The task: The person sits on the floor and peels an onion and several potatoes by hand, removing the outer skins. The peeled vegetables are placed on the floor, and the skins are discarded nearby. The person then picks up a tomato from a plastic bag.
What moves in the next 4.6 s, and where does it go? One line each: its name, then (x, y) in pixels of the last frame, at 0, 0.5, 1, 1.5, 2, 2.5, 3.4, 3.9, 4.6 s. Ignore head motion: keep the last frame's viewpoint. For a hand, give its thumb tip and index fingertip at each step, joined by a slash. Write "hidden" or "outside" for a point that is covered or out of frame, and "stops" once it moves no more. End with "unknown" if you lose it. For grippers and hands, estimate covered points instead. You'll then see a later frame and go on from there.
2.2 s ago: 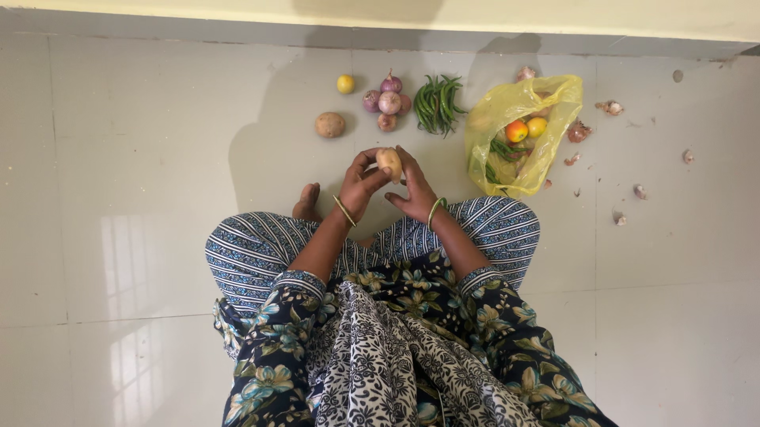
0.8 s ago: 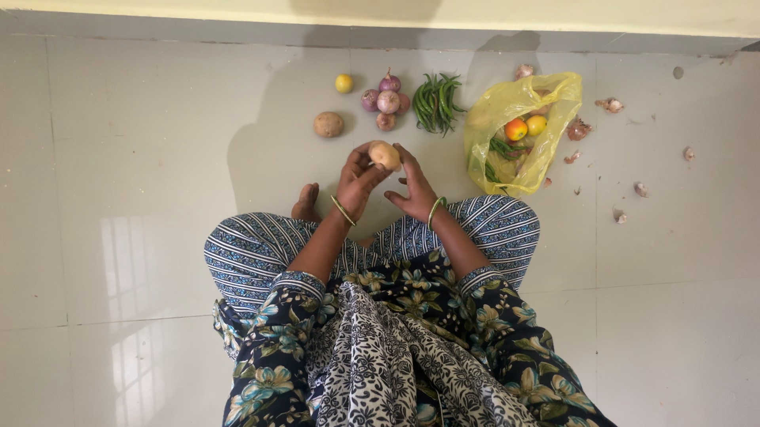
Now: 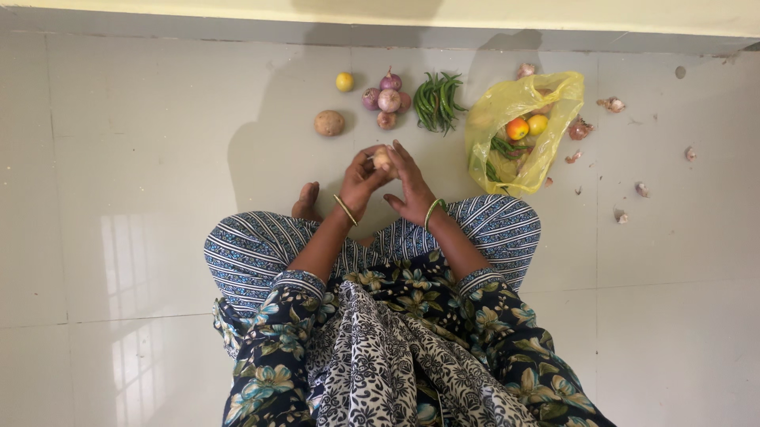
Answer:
oval light brown potato: (382, 159) (397, 168) (373, 151) (387, 161) (380, 155) (388, 166) (372, 154) (398, 171) (374, 153)
left hand: (386, 166)/(383, 149) (392, 173)/(395, 156) (375, 157)/(362, 145) (387, 169)/(376, 153) (379, 161)/(370, 148) (391, 171)/(386, 157) (378, 161)/(367, 148) (401, 181)/(397, 159) (378, 160)/(366, 143)

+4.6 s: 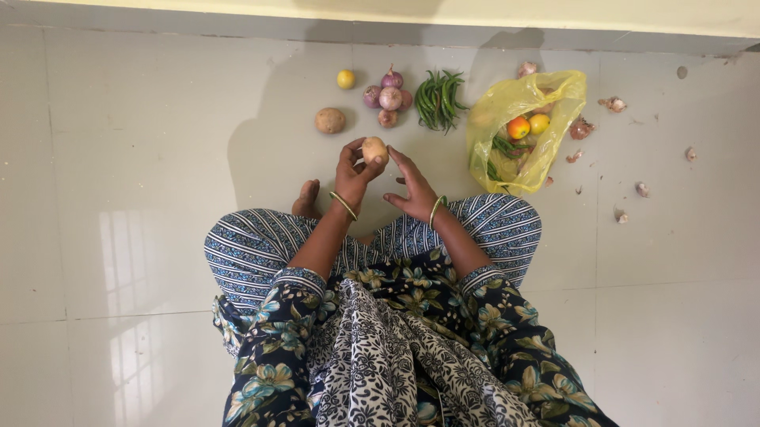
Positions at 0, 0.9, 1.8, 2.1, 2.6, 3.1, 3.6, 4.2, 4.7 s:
oval light brown potato: (374, 151) (389, 158) (393, 165) (398, 169) (370, 148) (310, 130) (302, 124) stops
left hand: (378, 158)/(366, 141) (384, 165)/(380, 151) (395, 172)/(395, 157) (397, 175)/(399, 160) (376, 156)/(363, 142) (323, 131)/(297, 119) (314, 130)/(287, 115) (316, 130)/(288, 114) (342, 143)/(328, 120)
right hand: (385, 199)/(392, 147) (386, 198)/(397, 145) (386, 196)/(396, 143) (386, 194)/(397, 146) (385, 199)/(389, 151) (384, 201)/(384, 157) (386, 204)/(381, 170) (416, 182)/(415, 159) (524, 125)/(525, 119)

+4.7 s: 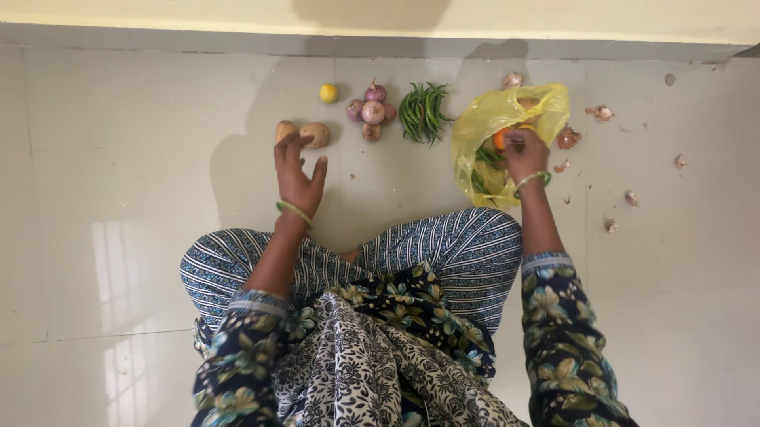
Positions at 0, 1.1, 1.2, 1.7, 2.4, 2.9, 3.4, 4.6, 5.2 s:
round light brown potato: hidden hidden hidden hidden (393, 182) (367, 184) (365, 188) (347, 169) (360, 179)
left hand: (323, 162)/(309, 140) (324, 179)/(313, 162) (324, 178)/(313, 162) (330, 177)/(320, 161) (360, 189)/(354, 175) (368, 193)/(365, 176) (367, 195)/(369, 180) (351, 181)/(343, 158) (363, 190)/(361, 173)
right hand: (504, 140)/(505, 134) (480, 163)/(486, 158) (480, 164)/(486, 156) (491, 141)/(501, 124) (412, 168)/(392, 161) (376, 193)/(372, 165) (366, 214)/(361, 173) (418, 169)/(377, 162) (371, 211)/(361, 171)

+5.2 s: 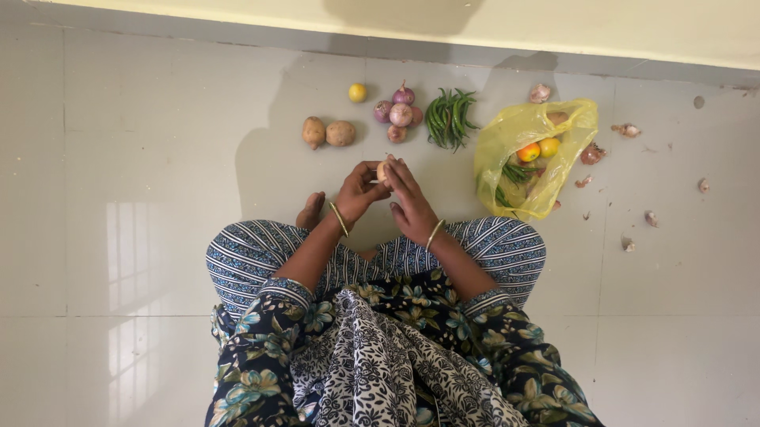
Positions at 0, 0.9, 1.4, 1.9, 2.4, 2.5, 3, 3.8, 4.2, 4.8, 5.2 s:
round light brown potato: (386, 172) (382, 164) (401, 183) (385, 166) (391, 177) (399, 184) (383, 165) (409, 199) (415, 203) (377, 160) (397, 179)
left hand: (388, 183)/(386, 166) (382, 177)/(380, 153) (396, 196)/(398, 171) (374, 169)/(371, 154) (391, 183)/(390, 170) (395, 190)/(397, 177) (374, 167)/(378, 156) (411, 206)/(417, 190) (408, 209)/(415, 191) (373, 169)/(372, 149) (392, 185)/(397, 169)
right hand: (395, 204)/(389, 163) (394, 200)/(395, 160) (394, 198)/(401, 159) (391, 200)/(399, 162) (390, 205)/(400, 157) (389, 203)/(403, 154) (388, 204)/(399, 157) (414, 177)/(398, 169) (418, 168)/(395, 162) (396, 187)/(396, 159) (395, 198)/(401, 155)

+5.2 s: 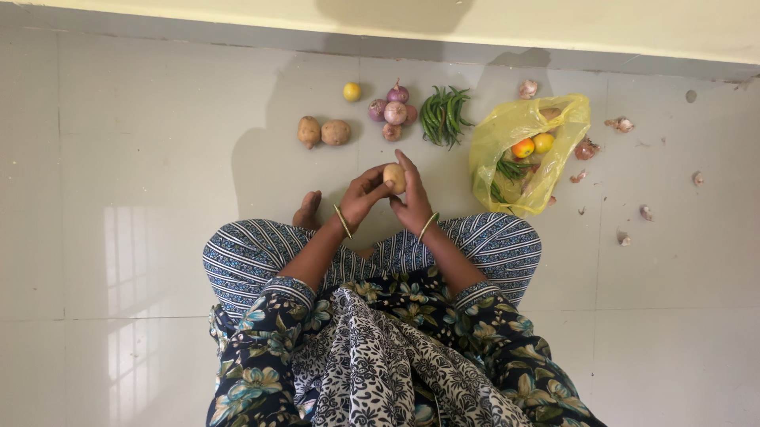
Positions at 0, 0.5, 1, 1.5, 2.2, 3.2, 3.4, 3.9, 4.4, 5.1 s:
round light brown potato: (394, 178) (377, 161) (388, 175) (382, 167) (387, 179) (375, 160) (396, 168) (388, 120) (390, 85) (353, 139)
left hand: (389, 184)/(395, 168) (367, 166)/(372, 152) (382, 177)/(388, 164) (373, 171)/(380, 155) (394, 189)/(386, 161) (378, 166)/(370, 147) (395, 177)/(392, 156) (385, 122)/(388, 104) (396, 87)/(389, 66) (345, 137)/(347, 118)
right hand: (393, 197)/(398, 154) (392, 193)/(395, 155) (393, 197)/(394, 151) (392, 199)/(393, 155) (393, 199)/(384, 166) (384, 201)/(387, 156) (388, 191)/(400, 145) (393, 177)/(409, 132) (408, 174)/(412, 143) (416, 190)/(411, 165)

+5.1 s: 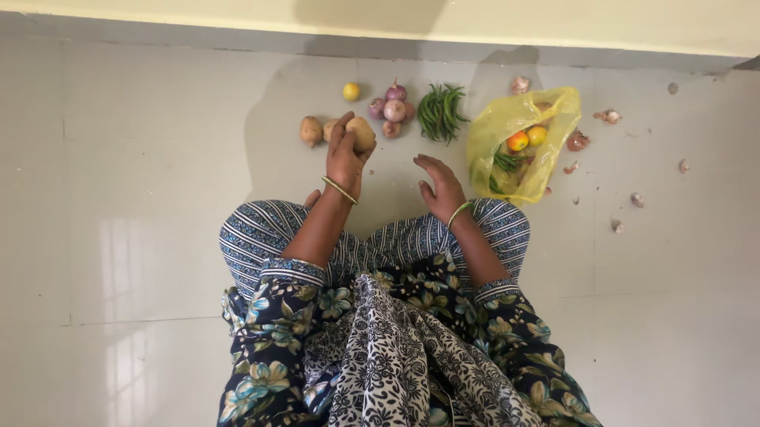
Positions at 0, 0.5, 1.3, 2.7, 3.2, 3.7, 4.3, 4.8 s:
round light brown potato: (360, 135) (381, 142) (390, 150) (405, 168) (390, 150) (409, 169) (383, 152) (406, 165)
left hand: (352, 133)/(352, 115) (378, 142)/(375, 122) (386, 151)/(386, 131) (404, 170)/(406, 147) (389, 152)/(384, 132) (409, 173)/(400, 145) (389, 157)/(379, 141) (403, 171)/(394, 144)
right hand: (423, 184)/(417, 159) (408, 191)/(406, 150) (398, 196)/(407, 146) (397, 191)/(410, 142) (397, 197)/(406, 145) (398, 190)/(411, 141) (393, 199)/(398, 151) (398, 189)/(411, 143)

